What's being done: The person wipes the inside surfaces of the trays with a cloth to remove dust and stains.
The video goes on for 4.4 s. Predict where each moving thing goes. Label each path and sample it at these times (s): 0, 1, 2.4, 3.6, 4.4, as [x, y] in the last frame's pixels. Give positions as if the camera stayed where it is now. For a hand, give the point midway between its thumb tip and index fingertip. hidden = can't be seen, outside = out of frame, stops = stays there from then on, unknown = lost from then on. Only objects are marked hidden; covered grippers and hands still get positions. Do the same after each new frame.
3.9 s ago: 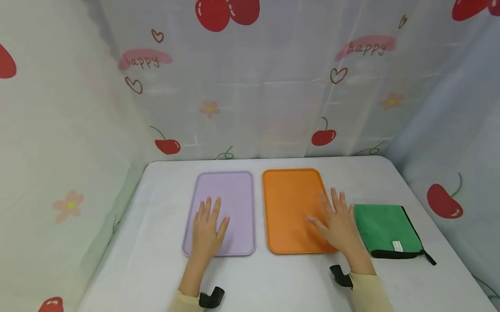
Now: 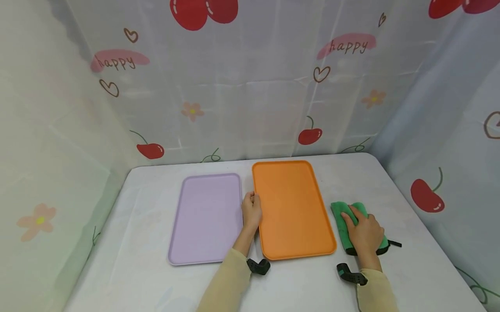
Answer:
orange tray: [292, 209] [278, 205] [281, 211] [286, 212] [286, 212]
green cloth with black trim: [359, 228] [372, 206] [305, 173] [268, 182] [302, 178]
left hand: [260, 193] [235, 190] [244, 196] stops
right hand: [349, 210] [372, 187] [298, 149] [257, 161] [294, 155]

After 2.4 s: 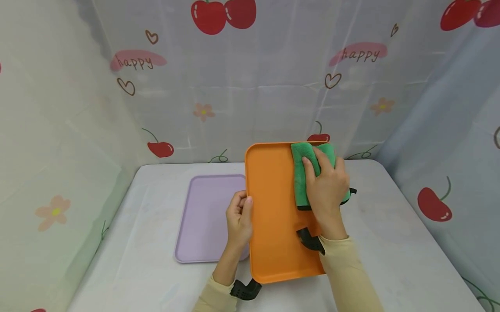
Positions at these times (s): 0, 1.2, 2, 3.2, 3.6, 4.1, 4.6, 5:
green cloth with black trim: [318, 176] [282, 183] [315, 180] [313, 185] [290, 190] [278, 196] [284, 195] [311, 193]
right hand: [310, 152] [269, 162] [306, 158] [305, 163] [279, 169] [265, 175] [273, 175] [300, 170]

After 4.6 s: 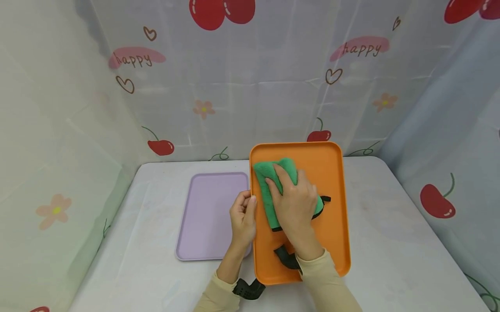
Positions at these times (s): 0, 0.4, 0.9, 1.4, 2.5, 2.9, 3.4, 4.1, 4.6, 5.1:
green cloth with black trim: [284, 192] [311, 191] [330, 189] [327, 191] [279, 207] [279, 207] [299, 201] [331, 197] [329, 199] [303, 206]
right hand: [273, 172] [300, 167] [322, 166] [320, 168] [264, 185] [266, 185] [287, 178] [322, 175] [319, 176] [290, 183]

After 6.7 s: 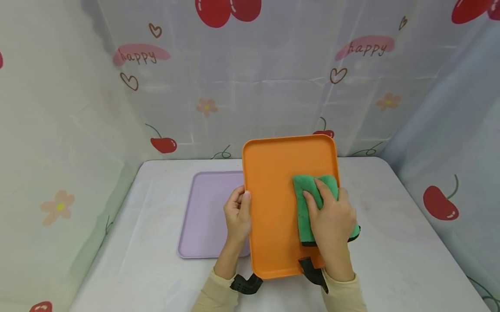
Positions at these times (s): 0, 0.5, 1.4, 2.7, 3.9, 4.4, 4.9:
green cloth with black trim: [323, 210] [333, 210] [295, 222] [298, 218] [327, 218] [298, 223] [280, 234]
right hand: [312, 186] [323, 187] [280, 200] [285, 196] [316, 195] [285, 201] [262, 213]

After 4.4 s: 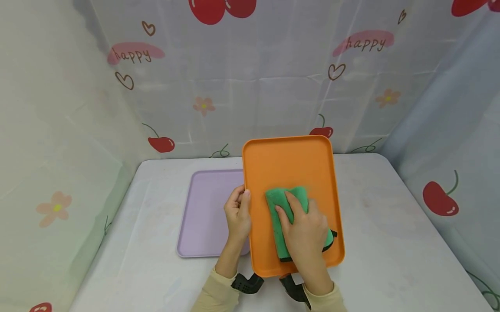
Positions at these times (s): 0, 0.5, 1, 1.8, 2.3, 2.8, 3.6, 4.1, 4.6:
green cloth with black trim: [296, 223] [278, 233] [280, 233] [322, 223] [329, 223] [314, 228] [278, 238] [280, 238] [303, 232]
right hand: [283, 200] [260, 213] [263, 213] [312, 201] [319, 201] [303, 205] [261, 217] [263, 216] [290, 209]

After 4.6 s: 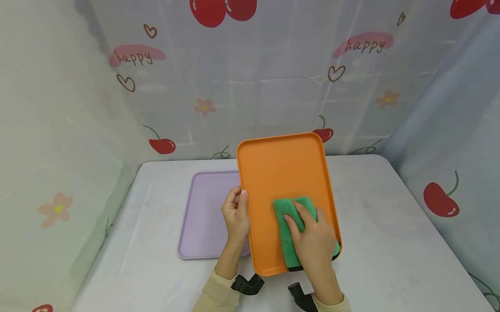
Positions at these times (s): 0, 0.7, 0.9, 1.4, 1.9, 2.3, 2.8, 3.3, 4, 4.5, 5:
green cloth with black trim: [304, 233] [328, 229] [327, 230] [304, 238] [279, 249] [279, 249] [292, 245] [322, 236] [328, 236] [309, 243] [278, 259]
right hand: [291, 210] [319, 206] [318, 207] [291, 214] [262, 229] [260, 228] [276, 223] [310, 213] [319, 213] [298, 220] [261, 237]

